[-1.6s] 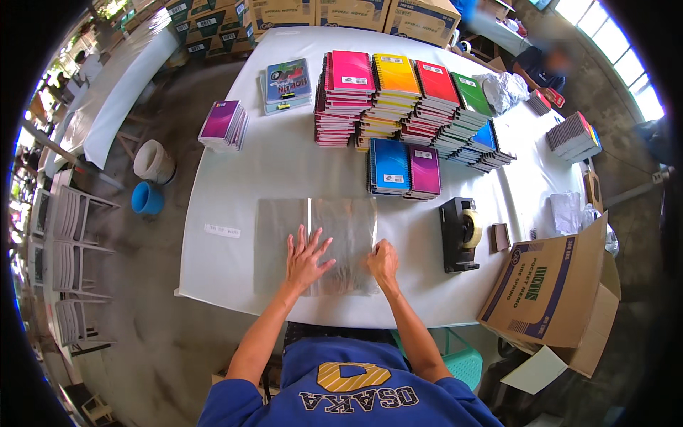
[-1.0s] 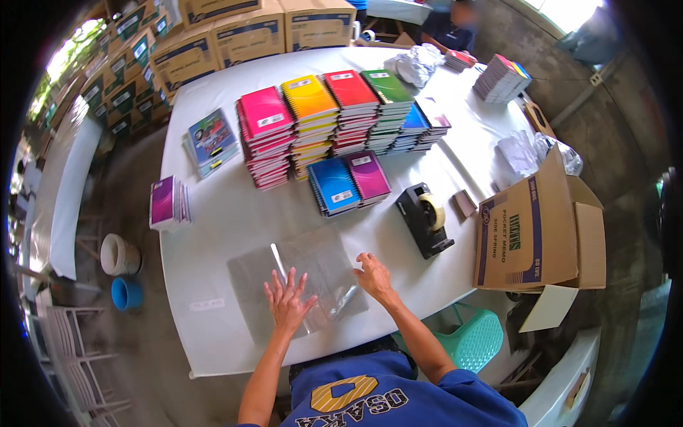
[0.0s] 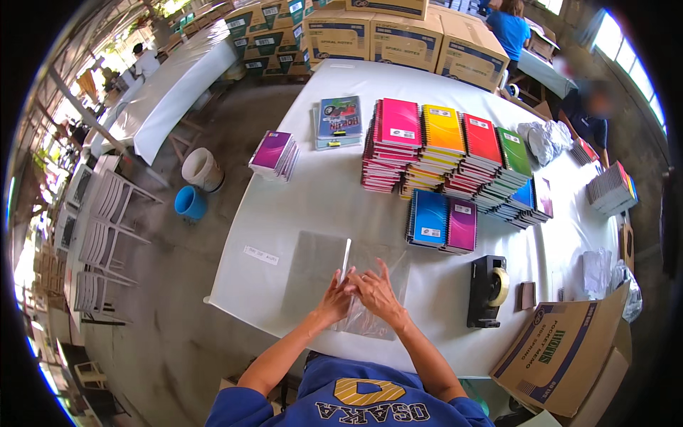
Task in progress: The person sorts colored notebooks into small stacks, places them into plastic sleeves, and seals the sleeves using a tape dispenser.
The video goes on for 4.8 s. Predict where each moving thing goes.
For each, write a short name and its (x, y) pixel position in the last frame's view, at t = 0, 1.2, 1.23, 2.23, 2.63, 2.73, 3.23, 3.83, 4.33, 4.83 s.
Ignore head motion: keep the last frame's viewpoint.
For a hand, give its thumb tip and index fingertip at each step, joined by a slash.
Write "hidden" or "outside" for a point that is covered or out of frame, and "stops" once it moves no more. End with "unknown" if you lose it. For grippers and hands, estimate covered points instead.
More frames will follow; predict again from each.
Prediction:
left hand: (353, 298)/(359, 286) (363, 332)/(375, 314) (364, 331)/(376, 313) (366, 328)/(379, 308) (365, 334)/(376, 314) (366, 335)/(377, 315) (380, 327)/(395, 307) (385, 281)/(392, 258) (429, 248)/(436, 224) (484, 251)/(483, 234)
right hand: (354, 289)/(354, 278) (392, 320)/(386, 304) (391, 320)/(386, 304) (404, 312)/(403, 302) (397, 315)/(397, 301) (401, 315)/(400, 303) (444, 266)/(442, 262) (475, 229)/(473, 216) (517, 208)/(515, 199) (528, 210)/(527, 199)

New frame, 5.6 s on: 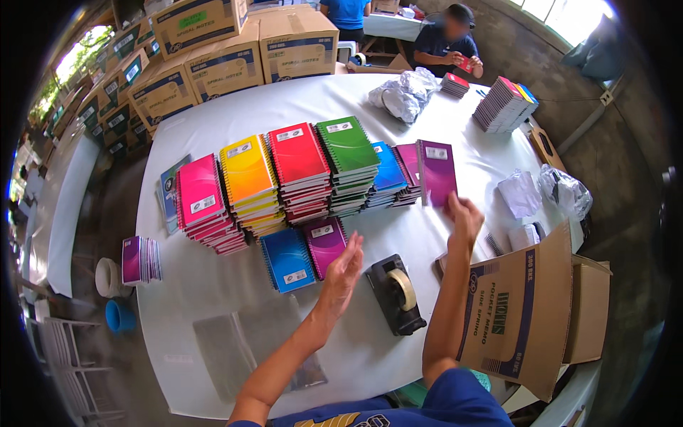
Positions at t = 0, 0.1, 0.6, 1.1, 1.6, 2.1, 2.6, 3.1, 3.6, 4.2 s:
stack of assorted spiral notebooks: (437, 174) (398, 219) (295, 265) (302, 311) (254, 325) (270, 335) (294, 307) (281, 316) (294, 299) (311, 272)
left hand: (357, 251)/(357, 236) (344, 241)/(358, 229) (283, 251)/(295, 246) (276, 299)/(301, 287) (235, 314)/(251, 307) (259, 327)/(270, 311) (272, 296)/(287, 287) (258, 302)/(278, 294) (275, 291)/(292, 282) (260, 253)/(303, 247)
right hand: (449, 194)/(445, 199) (413, 233)/(409, 236) (376, 141)/(393, 139) (288, 279)/(278, 273) (309, 282)/(291, 270) (323, 280)/(303, 272) (349, 277)/(336, 263) (354, 268)/(340, 258) (343, 216)/(321, 204) (330, 225)/(305, 229)

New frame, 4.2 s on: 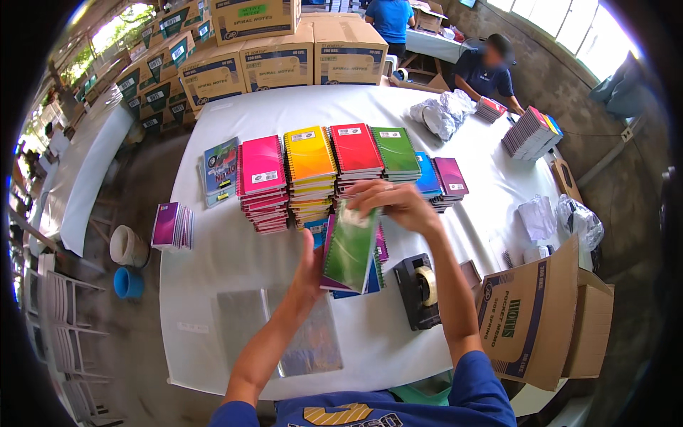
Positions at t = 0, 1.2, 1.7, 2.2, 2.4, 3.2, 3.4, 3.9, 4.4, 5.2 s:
stack of assorted spiral notebooks: (350, 256) (303, 248) (283, 256) (277, 259) (286, 264) (351, 307) (350, 309) (351, 308) (353, 313) (348, 309)
left hand: (307, 231)/(345, 233) (282, 245)/(296, 238) (253, 255)/(275, 242) (237, 255)/(269, 241) (254, 263)/(284, 250) (348, 321)/(333, 275) (349, 323)/(337, 278) (350, 322)/(342, 281) (351, 323)/(342, 284) (320, 252)/(314, 251)
right hand: (379, 212)/(360, 211) (334, 178)/(321, 164) (287, 245)/(278, 233) (295, 228)/(281, 212) (308, 295)/(291, 283) (345, 325)/(354, 294) stops

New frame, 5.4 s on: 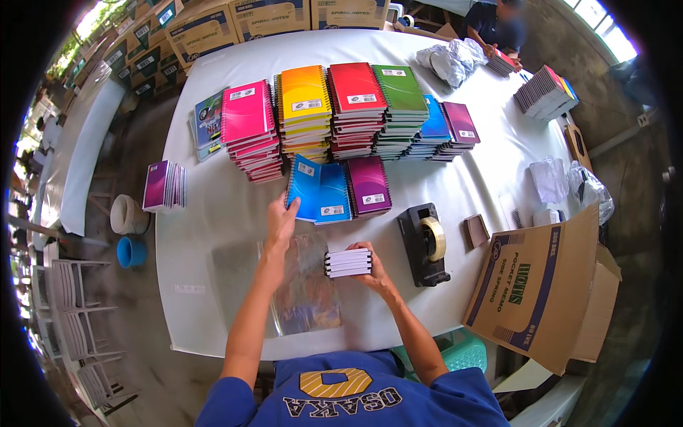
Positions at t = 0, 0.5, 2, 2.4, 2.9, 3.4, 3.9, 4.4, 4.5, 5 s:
stack of assorted spiral notebooks: (348, 263) (347, 264) (352, 258) (351, 260) (353, 258) (343, 253) (340, 194) (338, 192) (343, 193) (352, 195)
blue spiral notebook: (305, 189) (361, 181) (373, 184) stops
left hand: (303, 200)/(300, 192) (359, 189)/(349, 176) (333, 251)/(319, 210) (344, 255)/(328, 207) (346, 264)/(333, 212) (325, 256)/(328, 226) (321, 192)/(329, 182) (317, 185)/(334, 181) (317, 185)/(334, 181) (327, 188)/(347, 180)
right hand: (344, 274)/(351, 249) (343, 274)/(349, 250) (348, 268)/(354, 244) (351, 265)/(355, 245) (350, 268)/(356, 244) (342, 264)/(346, 234) (364, 116)/(357, 96) (368, 110)/(358, 106) (379, 96)/(366, 93) (399, 91)/(386, 83)

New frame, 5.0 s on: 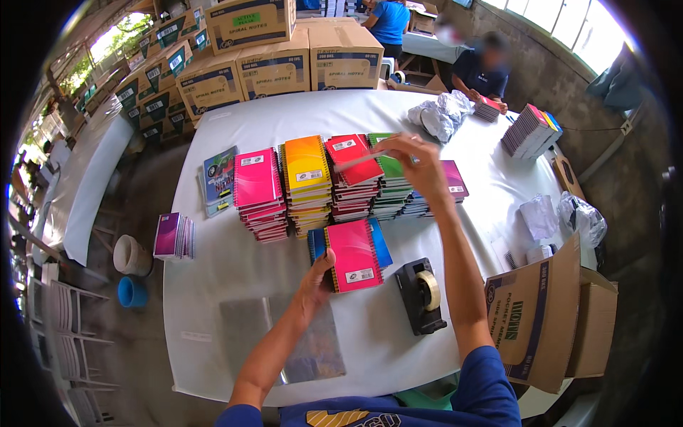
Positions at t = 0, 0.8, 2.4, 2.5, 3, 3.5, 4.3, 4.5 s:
stack of assorted spiral notebooks: (353, 255) (360, 272) (366, 315) (362, 315) (360, 294) (370, 288) (376, 311) (369, 322)
purple spiral notebook: (454, 178) (451, 180) (374, 316) (371, 312) (467, 176) (457, 181) stops
left hand: (331, 250)/(349, 242) (327, 265)/(350, 260) (358, 326)/(346, 282) (351, 324)/(356, 290) (337, 297)/(352, 277) (352, 287)/(360, 272) (354, 306)/(365, 289) (355, 330)/(356, 296)
right hand: (393, 160)/(381, 155) (451, 174)/(460, 173) (375, 319)/(379, 299) (375, 314)/(381, 301) (473, 169)/(470, 175) (425, 198)/(421, 190) (399, 266)/(388, 250) (383, 328)/(384, 294)

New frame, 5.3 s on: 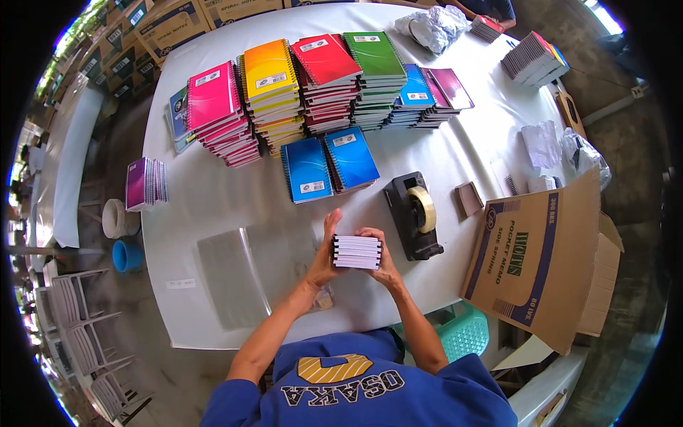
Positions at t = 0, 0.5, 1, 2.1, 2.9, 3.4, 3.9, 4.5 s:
clear plastic sheet: (285, 269) (285, 269) (285, 269) (285, 269) (266, 271) stops
stack of assorted spiral notebooks: (356, 252) (356, 251) (356, 251) (303, 267) (258, 268) (262, 267) (263, 273) (339, 263)
left hand: (357, 268)/(337, 212) (351, 240)/(347, 186) (350, 253)/(352, 195) (287, 270)/(280, 249) (234, 286)/(230, 268) (251, 274)/(237, 256) (235, 282)/(220, 265) (248, 285)/(235, 267)
right hand: (349, 264)/(362, 232) (346, 269)/(360, 233) (346, 269)/(360, 232) (298, 267)/(307, 243) (278, 255)/(276, 248) (254, 265)/(273, 255) (260, 269)/(276, 254) (344, 260)/(349, 244)

